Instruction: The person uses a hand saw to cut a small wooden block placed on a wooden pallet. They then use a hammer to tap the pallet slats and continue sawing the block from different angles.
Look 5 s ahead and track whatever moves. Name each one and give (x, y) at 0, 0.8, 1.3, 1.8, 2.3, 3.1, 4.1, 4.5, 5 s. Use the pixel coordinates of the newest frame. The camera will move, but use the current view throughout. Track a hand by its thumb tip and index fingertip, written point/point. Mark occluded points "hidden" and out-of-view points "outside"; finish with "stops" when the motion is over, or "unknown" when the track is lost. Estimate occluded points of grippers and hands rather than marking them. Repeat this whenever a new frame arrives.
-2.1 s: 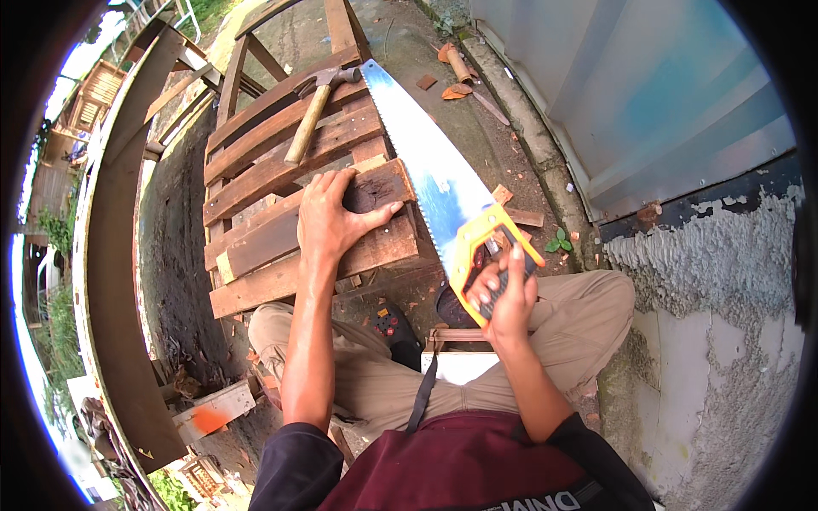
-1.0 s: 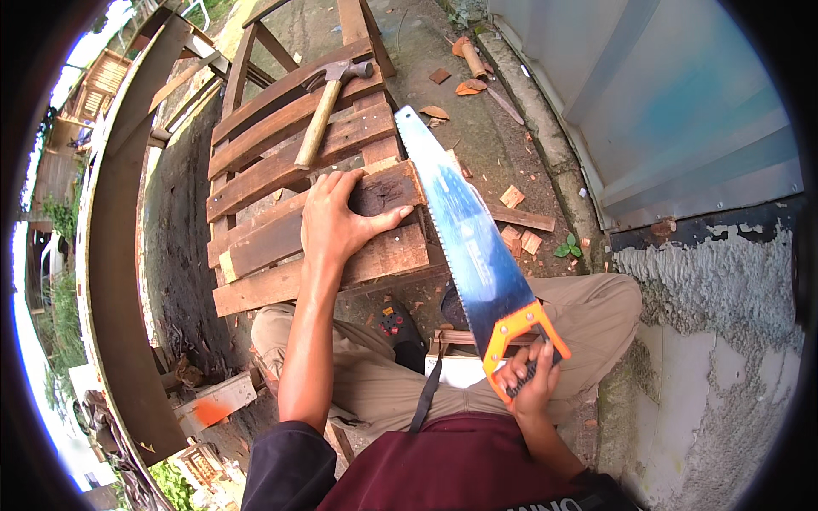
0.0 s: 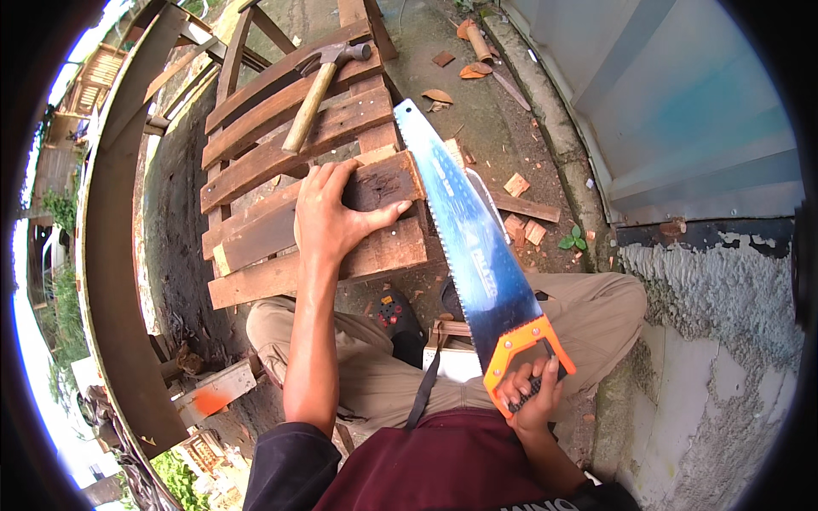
hand saw with orange handle: (479, 255) (446, 259) (427, 245) (407, 232) (413, 222) (509, 314) (545, 215) (539, 208) (529, 201)
dark notched wooden block: (332, 210) (327, 211) (326, 209) (328, 200) (326, 199) (326, 189) (329, 208) (328, 202) (323, 217)
left hand: (396, 210)/(355, 168) (398, 202)/(356, 161) (404, 204)/(360, 163) (402, 188)/(359, 148) (397, 179)/(353, 143) (394, 166)/(350, 138) (401, 206)/(363, 195) (398, 194)/(359, 173) (398, 214)/(357, 202)
right hand: (559, 353)/(535, 372) (553, 353)/(528, 366) (556, 337)/(532, 354) (557, 249)/(534, 272) (538, 229)/(515, 253) (546, 235)/(525, 258) (525, 251)/(537, 236) (507, 267)/(522, 257) (517, 249)/(537, 238)

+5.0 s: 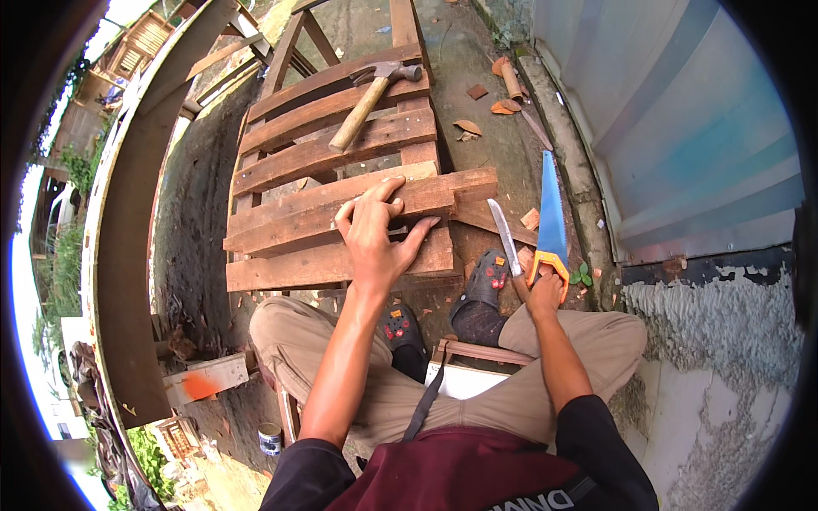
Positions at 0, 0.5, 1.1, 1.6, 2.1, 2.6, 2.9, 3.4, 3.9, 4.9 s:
hand saw with orange handle: (551, 227) (576, 234) (566, 411) (531, 436) (465, 494) (487, 471) (499, 422) (487, 453) (487, 417) (544, 379)
dark notched wooden block: (363, 213) (364, 195) (371, 210) stops
left hand: (432, 223)/(399, 205) (435, 197)/(400, 148) (461, 216)/(424, 172) (410, 164)/(397, 161) (403, 166)/(396, 163) (402, 163)/(394, 160) (402, 163)/(395, 160) (400, 162)/(394, 159) (395, 165)/(390, 162) (392, 162)/(390, 159)
right hand: (527, 280)/(546, 272) (564, 247)/(563, 251) (581, 350)/(555, 360) (574, 396)/(550, 411) (558, 380)/(550, 400) (559, 400)/(552, 421) (540, 299)/(537, 321) (546, 334)/(541, 358) (558, 360)/(552, 384) (542, 400)/(541, 412)

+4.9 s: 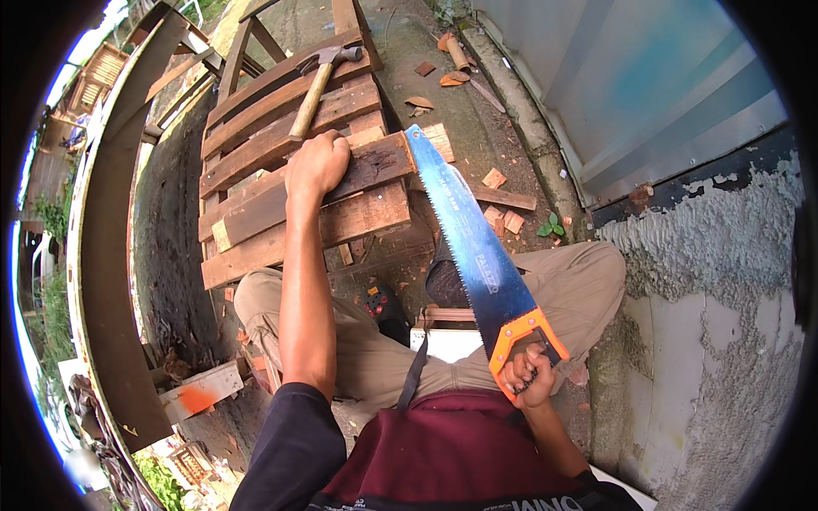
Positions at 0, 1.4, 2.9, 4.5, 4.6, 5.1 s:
hand saw with orange handle: (483, 262) (441, 189) (433, 140) (555, 136) (552, 138) (514, 185)
left hand: (338, 139)/(338, 139) (336, 137)/(338, 142) (339, 140)/(343, 143) (377, 156)/(367, 141) (376, 150)/(367, 140) (381, 159)/(362, 141)
right hand: (529, 346)/(532, 359) (504, 294)/(503, 309) (481, 250)/(485, 270) (543, 212)/(536, 224) (530, 205)/(528, 213) (490, 237)/(503, 223)

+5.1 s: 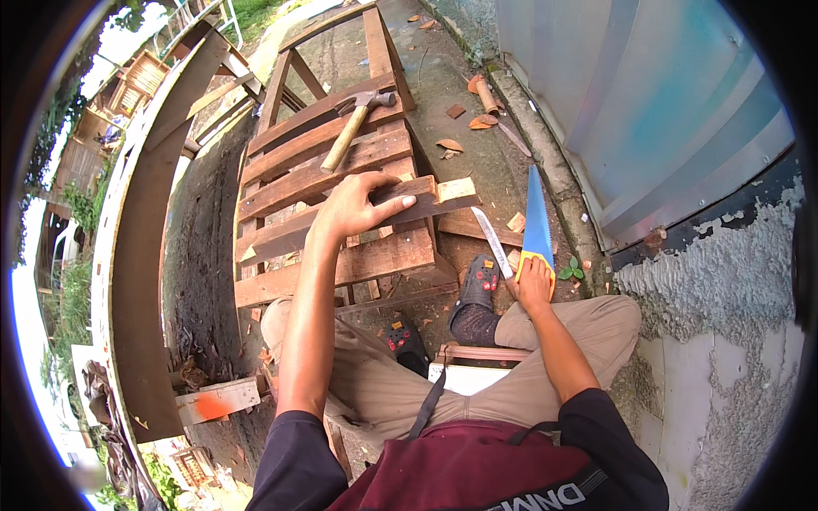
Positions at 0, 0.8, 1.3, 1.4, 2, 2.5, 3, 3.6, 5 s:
dark notched wooden block: (358, 216) (368, 237) (362, 250) (371, 242) (365, 222) (354, 238) (359, 238) stops
machete with wooden handle: (495, 245) (502, 249) (497, 252) (502, 248) (501, 242) (516, 203) (324, 256) (262, 268) (243, 247)
left hand: (413, 204)/(397, 183) (424, 254)/(398, 217) (435, 249)/(412, 208) (438, 243)/(416, 206) (430, 216)/(410, 179) (416, 212)/(407, 200) (422, 199)/(412, 198) (427, 206)/(415, 197) (428, 209)/(412, 195)
right hand: (514, 279)/(527, 266) (513, 285)/(519, 282) (509, 288)/(513, 282) (510, 286)/(514, 281) (503, 284)/(516, 275) (517, 249)/(522, 252) (439, 282)/(454, 284) (447, 269)/(461, 281) (446, 275)/(454, 279)

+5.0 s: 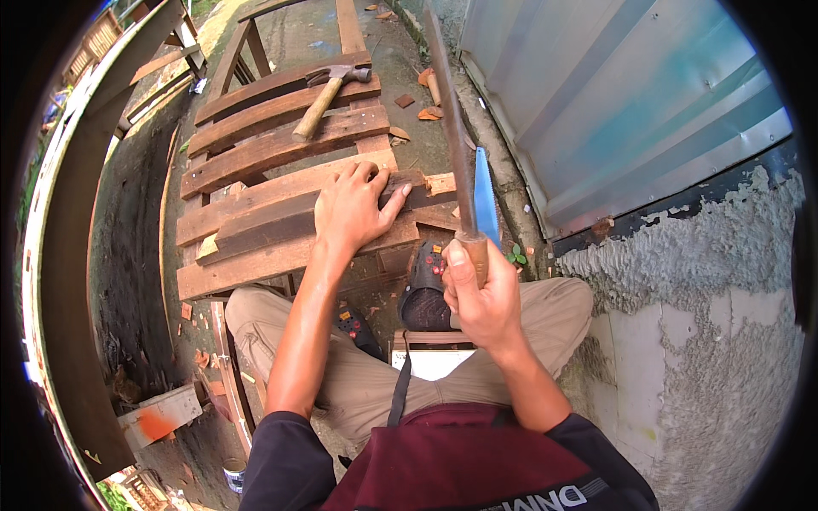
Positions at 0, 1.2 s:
machete with wooden handle: (456, 147) (434, 185)
right hand: (451, 249)/(449, 256) (438, 255)/(443, 274)

